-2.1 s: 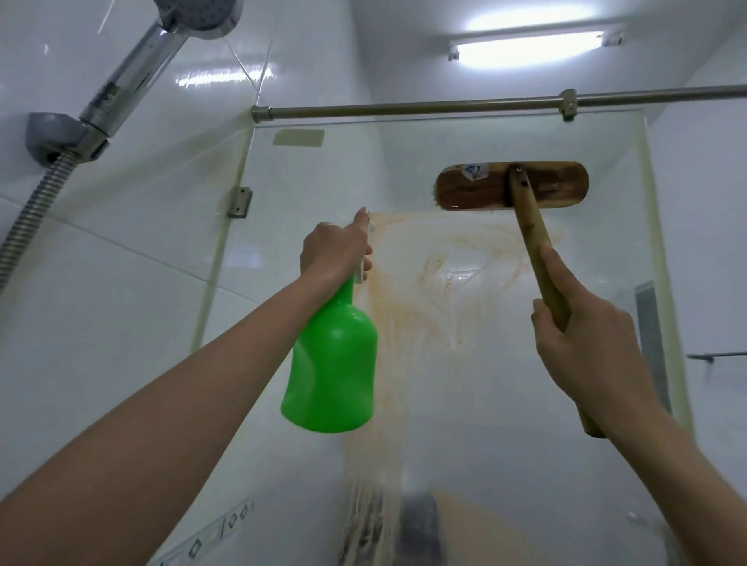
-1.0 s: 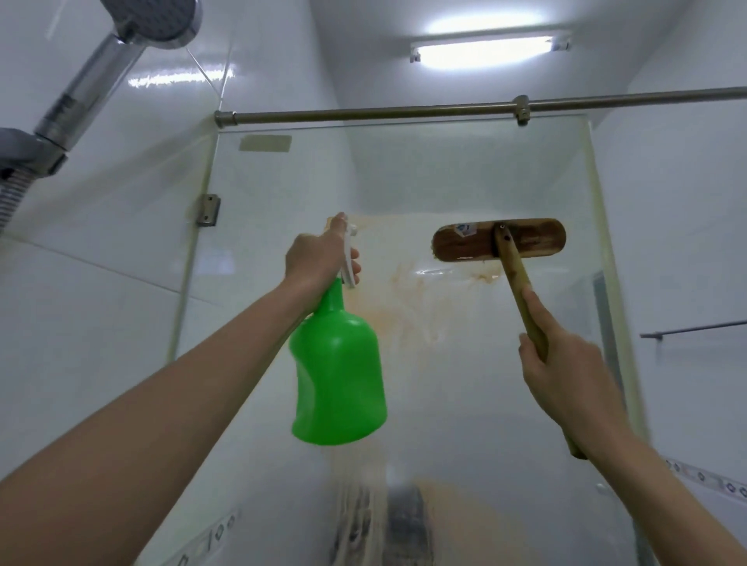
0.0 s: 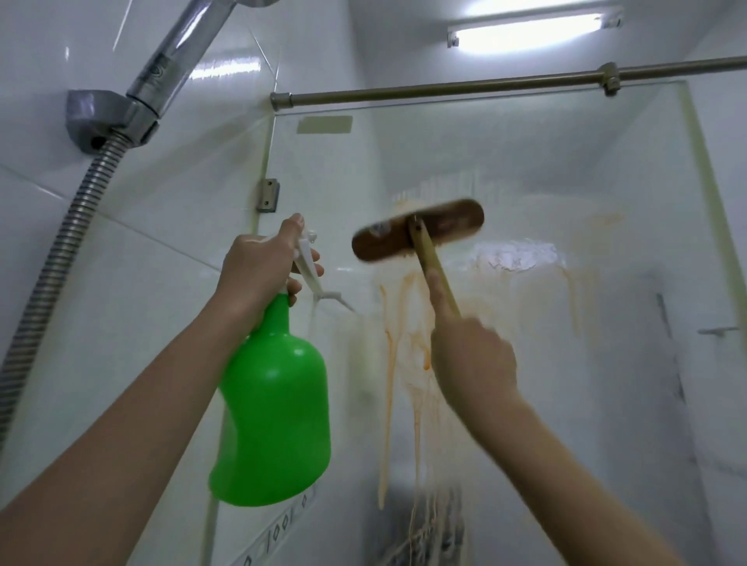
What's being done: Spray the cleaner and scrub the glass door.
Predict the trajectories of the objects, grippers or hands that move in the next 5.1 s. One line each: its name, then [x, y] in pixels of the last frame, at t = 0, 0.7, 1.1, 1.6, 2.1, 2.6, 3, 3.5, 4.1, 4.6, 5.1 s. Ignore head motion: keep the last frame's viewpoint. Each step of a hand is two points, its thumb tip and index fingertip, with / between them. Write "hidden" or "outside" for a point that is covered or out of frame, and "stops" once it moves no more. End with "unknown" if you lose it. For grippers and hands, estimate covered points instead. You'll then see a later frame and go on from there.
green spray bottle: [274, 387] [230, 509] [273, 541] [384, 546] [440, 529] [366, 509] [310, 537] outside outside outside outside
wooden scrub brush with handle: [425, 247] [423, 359] [471, 331] [577, 355] [632, 241] [507, 190] [416, 213] [456, 357] [480, 341] [450, 448] [502, 555]
left hand: [299, 213]/[317, 256] [259, 292]/[284, 335] [307, 314]/[332, 358] [406, 330]/[424, 374] [467, 339]/[475, 374] [378, 327]/[397, 357] [322, 355]/[348, 390] [340, 466]/[368, 514] [366, 485]/[397, 521] [327, 557]/outside [336, 563]/outside
right hand: [454, 324]/[434, 245] [447, 497]/[436, 409] [489, 438]/[498, 362] [584, 457]/[605, 377] [647, 321]/[650, 246] [527, 265]/[523, 205] [436, 284]/[432, 229] [465, 441]/[492, 394] [492, 417]/[491, 448] [464, 561]/outside outside

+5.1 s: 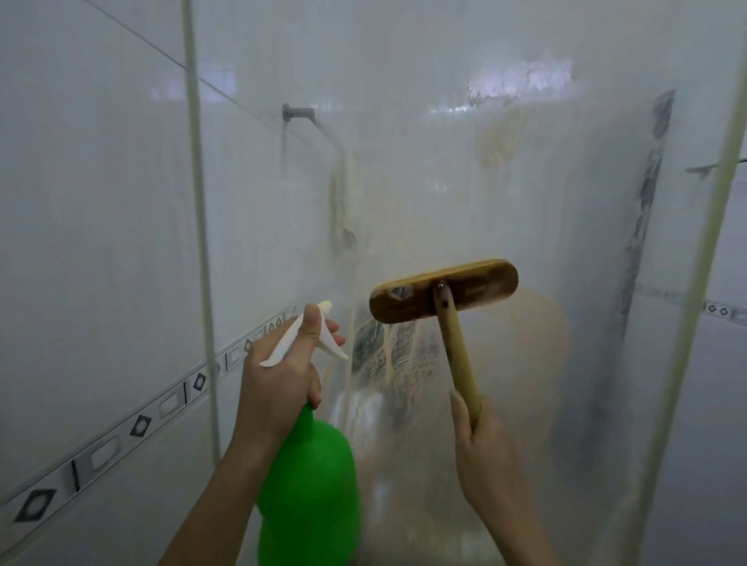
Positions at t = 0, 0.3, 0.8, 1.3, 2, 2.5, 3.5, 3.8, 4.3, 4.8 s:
green spray bottle: [309, 461] [359, 440] [426, 456] [462, 466] [480, 485] [447, 482] [426, 467] [392, 473] outside outside
wooden scrub brush with handle: [448, 313] [543, 181] [580, 313] [594, 281] [627, 263] [576, 418] [546, 210] [504, 324] [467, 460] [416, 389]
left hand: [306, 305]/[340, 329] [358, 282]/[390, 308] [424, 304]/[446, 337] [466, 322]/[481, 352] [489, 343]/[507, 372] [447, 332]/[471, 352] [418, 325]/[454, 338] [380, 326]/[417, 342] [344, 412]/[375, 424] [321, 442]/[354, 453]
right hand: [446, 396]/[454, 416] [526, 263]/[522, 302] [569, 386]/[562, 425] [580, 357]/[581, 400] [612, 342]/[610, 389] [574, 499]/[568, 541] [539, 286]/[542, 327] [503, 399]/[503, 429] [472, 549]/outside [425, 473]/[434, 497]

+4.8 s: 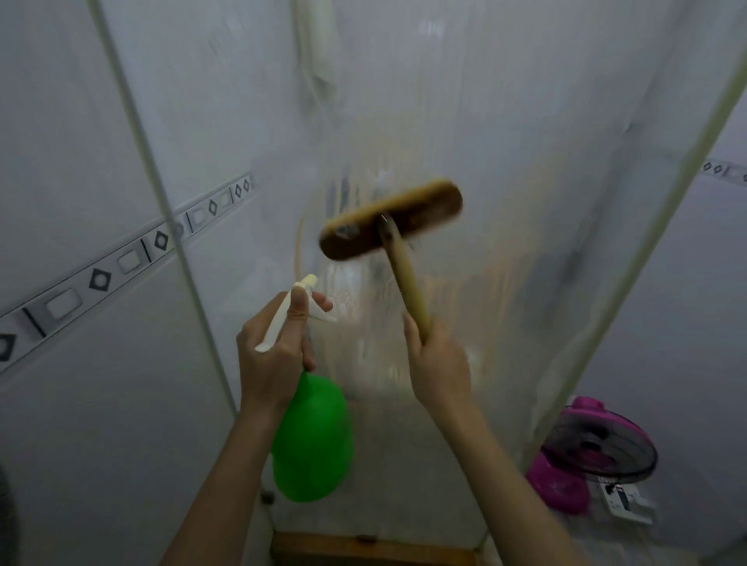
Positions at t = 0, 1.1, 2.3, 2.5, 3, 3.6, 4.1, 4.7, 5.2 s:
green spray bottle: [312, 411] [209, 437] [304, 434] [337, 432] [405, 457] [343, 451] [279, 469] [233, 490] [255, 480]
wooden scrub brush with handle: [394, 240] [318, 308] [451, 251] [475, 289] [550, 271] [459, 291] [391, 341] [277, 322] [375, 232]
left hand: [291, 285]/[327, 294] [168, 302]/[216, 304] [303, 328]/[322, 333] [332, 333]/[350, 336] [421, 346]/[424, 374] [327, 342]/[343, 368] [248, 364]/[277, 376] [200, 389]/[236, 391] [231, 375]/[262, 374]
right hand: [402, 316]/[410, 337] [355, 365]/[380, 375] [451, 326]/[454, 349] [470, 362]/[470, 387] [530, 343]/[529, 379] [468, 364]/[469, 376] [431, 396]/[453, 398] [324, 375]/[346, 378] [382, 312]/[392, 331]

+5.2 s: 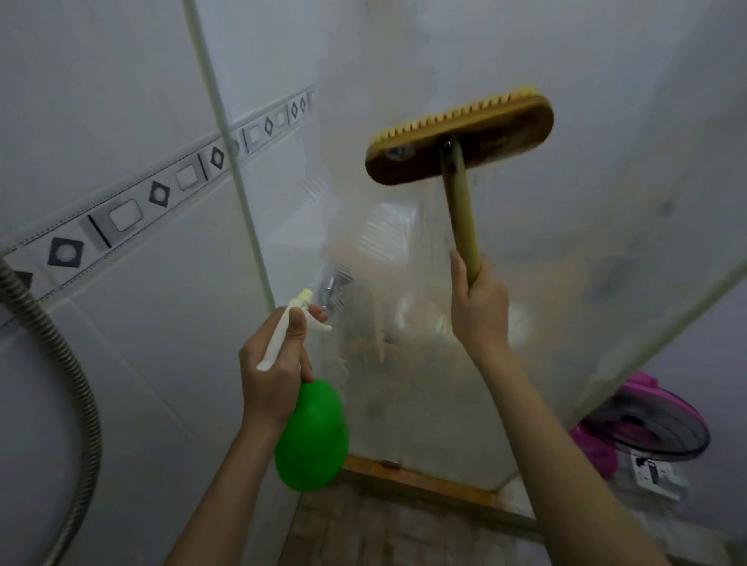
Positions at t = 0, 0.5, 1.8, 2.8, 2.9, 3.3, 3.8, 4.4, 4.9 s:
green spray bottle: [312, 412] [369, 429] [440, 464] [382, 424] [376, 422] [348, 424] [329, 448] [355, 454] [384, 458]
wooden scrub brush with handle: [454, 165] [558, 193] [573, 348] [473, 348] [465, 346] [393, 342] [372, 354] [458, 394] [516, 413]
left hand: [291, 307]/[321, 310] [362, 327]/[384, 335] [446, 384]/[456, 382] [384, 371]/[396, 378] [374, 369]/[385, 377] [335, 374]/[350, 377] [314, 399]/[332, 398] [351, 401]/[369, 405] [385, 407]/[400, 407]
right hand: [450, 258]/[457, 281] [533, 283]/[527, 311] [552, 403]/[577, 376] [475, 370]/[489, 351] [472, 370]/[485, 353] [415, 362]/[414, 345] [400, 377]/[395, 361] [463, 426]/[473, 410] [506, 439]/[522, 427]

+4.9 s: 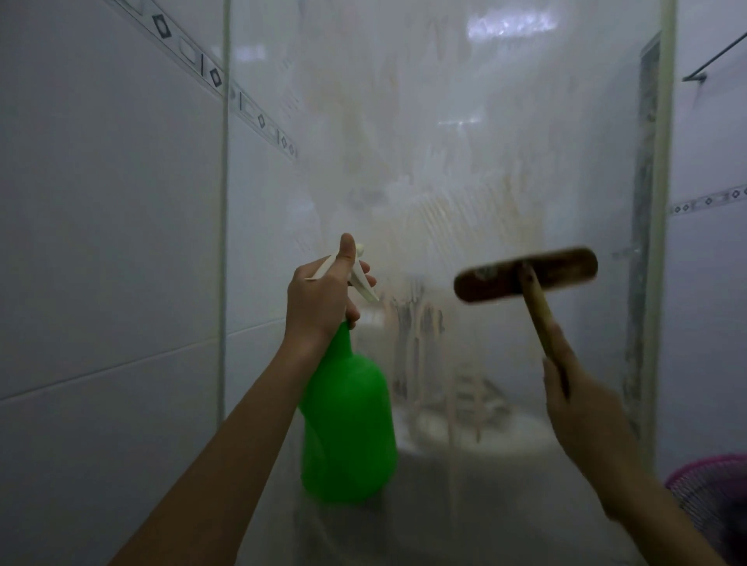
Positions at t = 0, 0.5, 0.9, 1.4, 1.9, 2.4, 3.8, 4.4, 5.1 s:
green spray bottle: [347, 394] [383, 410] [374, 458] [327, 487] [254, 487] [219, 494] outside outside outside
wooden scrub brush with handle: [532, 292] [562, 198] [537, 285] [419, 281] [355, 306] [335, 338] [447, 391] [472, 509] [508, 431]
left hand: [345, 233]/[368, 268] [387, 249]/[411, 283] [394, 304]/[408, 330] [342, 330]/[359, 351] [263, 330]/[285, 352] [225, 337]/[248, 355] [323, 424]/[341, 438] [323, 516]/[344, 538] [398, 486]/[413, 526]
right hand: [541, 363]/[549, 310] [568, 256]/[579, 213] [544, 354]/[557, 307] [438, 350]/[447, 307] [381, 376]/[384, 330] [366, 413]/[360, 363] [456, 475]/[467, 430] outside/[491, 549] [520, 512]/[533, 466]

